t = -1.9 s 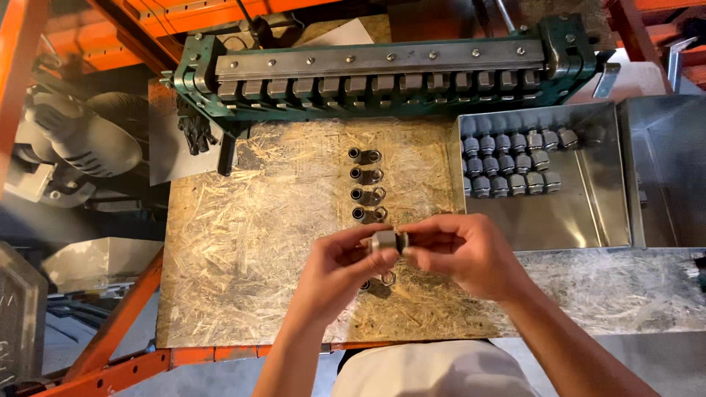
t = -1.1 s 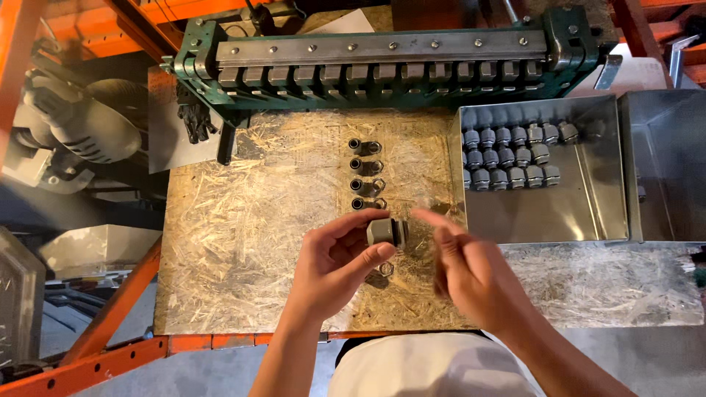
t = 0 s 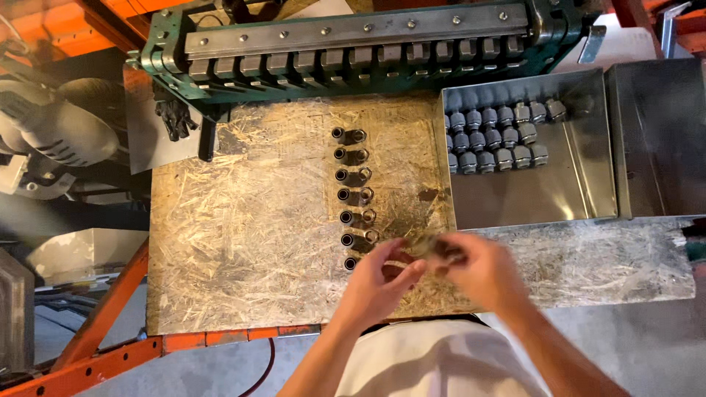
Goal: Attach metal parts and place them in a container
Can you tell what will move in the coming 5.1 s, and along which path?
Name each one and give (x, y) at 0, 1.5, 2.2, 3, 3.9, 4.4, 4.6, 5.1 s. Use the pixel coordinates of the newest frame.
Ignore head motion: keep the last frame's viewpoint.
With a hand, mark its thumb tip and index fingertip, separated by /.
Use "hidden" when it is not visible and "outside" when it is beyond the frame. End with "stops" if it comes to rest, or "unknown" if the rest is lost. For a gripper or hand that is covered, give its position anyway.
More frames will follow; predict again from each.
gray hex metal fitting: (446, 251) (455, 181) stops
gray hex metal fitting: (351, 264) (346, 273) (365, 251) (370, 258) (371, 259) (374, 269) (376, 268) (386, 270)
thin metal lock nut: (432, 247) (456, 188) stops
thin metal lock nut: hidden (373, 260) (374, 252) (376, 263) (383, 263) (382, 275) (386, 272) (401, 271)
left hand: (427, 271)/(412, 245) (357, 276)/(343, 289) (369, 253)/(370, 244) (369, 247)/(376, 251) (378, 262)/(381, 250) (371, 250)/(384, 270) (383, 269)/(389, 254) (395, 291)/(394, 252)
right hand: (435, 271)/(432, 238) (373, 267)/(374, 252) (382, 266)/(382, 238) (389, 276)/(383, 248) (391, 278)/(391, 251) (397, 285)/(387, 269) (399, 288)/(394, 257) (404, 242)/(406, 287)

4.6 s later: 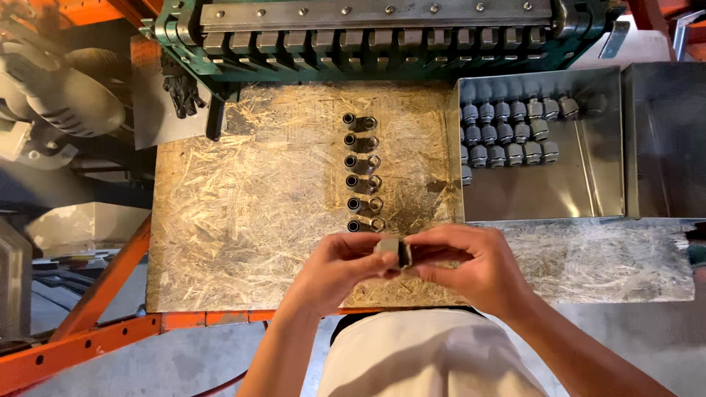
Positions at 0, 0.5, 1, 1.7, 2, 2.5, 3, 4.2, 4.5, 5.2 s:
gray hex metal fitting: (388, 254) (401, 254) (397, 243) (408, 244) (429, 252) (470, 256) (501, 257) (476, 179) (473, 171) (473, 171)
thin metal lock nut: (406, 254) (420, 254) (417, 242) (423, 243) (444, 249) (482, 256) (509, 257) (477, 186) hidden hidden
left hand: (396, 254)/(400, 241) (408, 276)/(410, 237) (403, 267)/(402, 230) (411, 263)/(412, 228) (432, 271)/(438, 238) (480, 276)/(478, 242) (486, 281)/(509, 250) (402, 279)/(404, 279) (359, 250)/(360, 250) (350, 236)/(346, 224)
right hand: (412, 274)/(408, 243) (419, 228)/(417, 273) (438, 251)/(422, 278) (457, 239)/(433, 217) (444, 264)/(438, 224) (479, 260)/(462, 245) (513, 241)/(509, 281) (477, 186)/(482, 186) (456, 182)/(455, 173) (363, 239)/(375, 226)

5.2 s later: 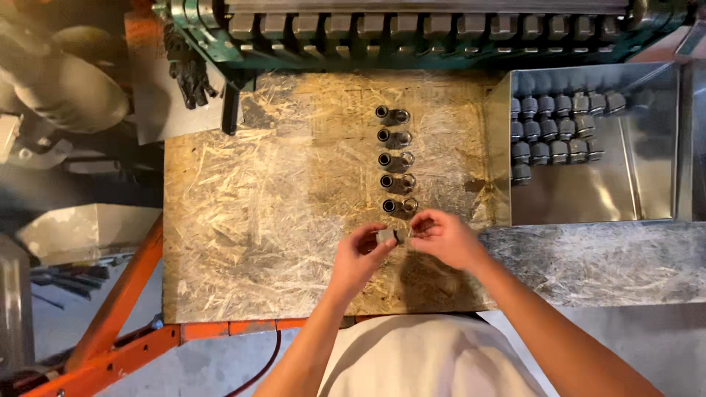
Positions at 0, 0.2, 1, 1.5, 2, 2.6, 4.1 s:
gray hex metal fitting: (386, 237) (398, 234) (428, 252) (437, 249) (442, 253) (457, 264) (533, 239)
thin metal lock nut: (404, 234) (414, 233) (452, 256) (461, 253) (464, 256) (472, 262) (522, 235)
left hand: (394, 244)/(385, 229) (405, 236)/(397, 225) (436, 222)/(437, 254) (442, 257)/(438, 242) (455, 267)/(442, 246) (464, 289)/(460, 251) (509, 300)/(506, 235)
right hand: (405, 246)/(414, 230) (416, 251)/(419, 223) (464, 272)/(451, 260) (466, 275)/(459, 245) (472, 280)/(462, 247) (474, 257)/(462, 256) (521, 257)/(505, 235)

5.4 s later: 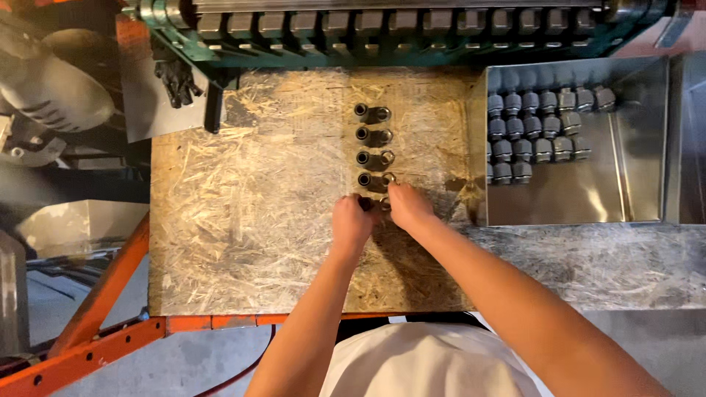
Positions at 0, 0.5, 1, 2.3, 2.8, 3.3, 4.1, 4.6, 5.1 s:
gray hex metal fitting: (364, 203) (349, 221) (378, 230) (393, 238) (393, 233) (398, 235) (410, 240) (433, 247) (510, 259)
thin metal lock nut: (386, 203) (385, 207) (392, 231) (413, 239) (412, 232) (414, 234) (423, 239) (444, 247) (523, 261)
left hand: (369, 212)/(361, 207) (353, 216)/(343, 215) (377, 218)/(378, 217) (401, 258)/(395, 222) (401, 252)/(392, 216) (406, 251)/(397, 215) (414, 254)/(410, 218) (433, 262)/(431, 229) (512, 276)/(507, 242)
right hand: (398, 207)/(393, 196) (381, 225)/(385, 207) (397, 240)/(386, 211) (410, 221)/(416, 263) (438, 213)/(421, 266) (455, 220)/(436, 183) (477, 218)/(455, 190) (441, 249)/(433, 227) (520, 235)/(485, 232)

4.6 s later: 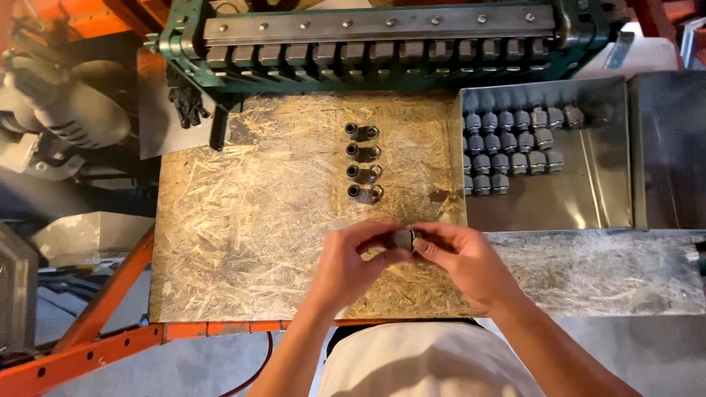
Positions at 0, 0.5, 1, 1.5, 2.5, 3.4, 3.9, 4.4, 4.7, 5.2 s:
gray hex metal fitting: (403, 239) (466, 249) (520, 256) (530, 207) (514, 180) stops
gray hex metal fitting: (354, 191) (354, 191) (354, 191) (354, 191) (354, 191) (347, 204) (370, 216) (376, 217) (375, 214) (369, 208)
thin metal lock nut: (413, 239) (477, 250) (530, 257) (517, 207) hidden hidden hidden hidden hidden hidden
thin metal lock nut: (376, 191) (376, 191) (376, 191) (376, 191) (376, 191) (364, 203) (381, 214) (393, 219) (395, 215) (391, 211)
left hand: (404, 254)/(403, 225) (476, 266)/(471, 236) (526, 264)/(532, 242) (516, 229)/(485, 214) (360, 191)/(339, 184) (351, 211)/(349, 199) (366, 206)/(371, 216) (390, 239)/(386, 208) (388, 238)/(383, 206) (382, 228)/(377, 199)
right hand: (413, 245)/(408, 226) (484, 230)/(456, 230) (523, 240)/(506, 245) (514, 221)/(520, 201) (382, 195)/(388, 182) (370, 214)/(368, 192) (389, 226)/(379, 205) (394, 225)/(390, 208) (402, 200)/(410, 245) (410, 209)/(401, 218)

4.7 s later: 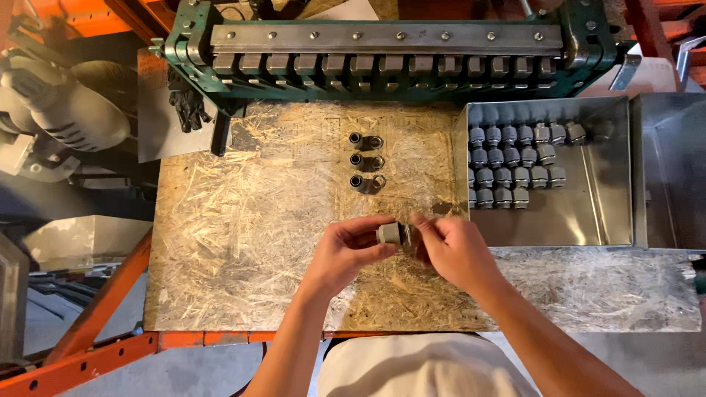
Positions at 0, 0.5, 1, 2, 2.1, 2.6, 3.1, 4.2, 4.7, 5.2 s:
gray hex metal fitting: (388, 234) (385, 229) (379, 222) (504, 248) (523, 246) (548, 198) hidden (534, 195) stops
gray hex metal fitting: (356, 181) (356, 181) (356, 181) (356, 181) (356, 181) (356, 181) (356, 181) (350, 206) (379, 218) (386, 242)
thin metal lock nut: (407, 234) (403, 229) (397, 222) (503, 255) (520, 253) (530, 203) hidden hidden hidden hidden
thin metal lock nut: (379, 181) (379, 181) (379, 181) (379, 181) (379, 181) (379, 181) (379, 181) (368, 207) (399, 218) (404, 250)
left hand: (399, 256)/(393, 222) (394, 247)/(387, 215) (389, 238)/(380, 208) (497, 269)/(498, 244) (516, 255)/(509, 236) (484, 245)/(484, 241) (395, 234)/(393, 234) (351, 205)/(349, 195) (387, 220)/(380, 200) (388, 216)/(393, 239)
right hand: (415, 218)/(422, 264) (424, 229)/(413, 237) (427, 228)/(398, 257) (505, 258)/(498, 254) (510, 266)/(509, 230) (533, 196)/(542, 201) (517, 197)/(531, 187) (370, 218)/(376, 203) (405, 241)/(405, 203) (425, 271)/(409, 246)

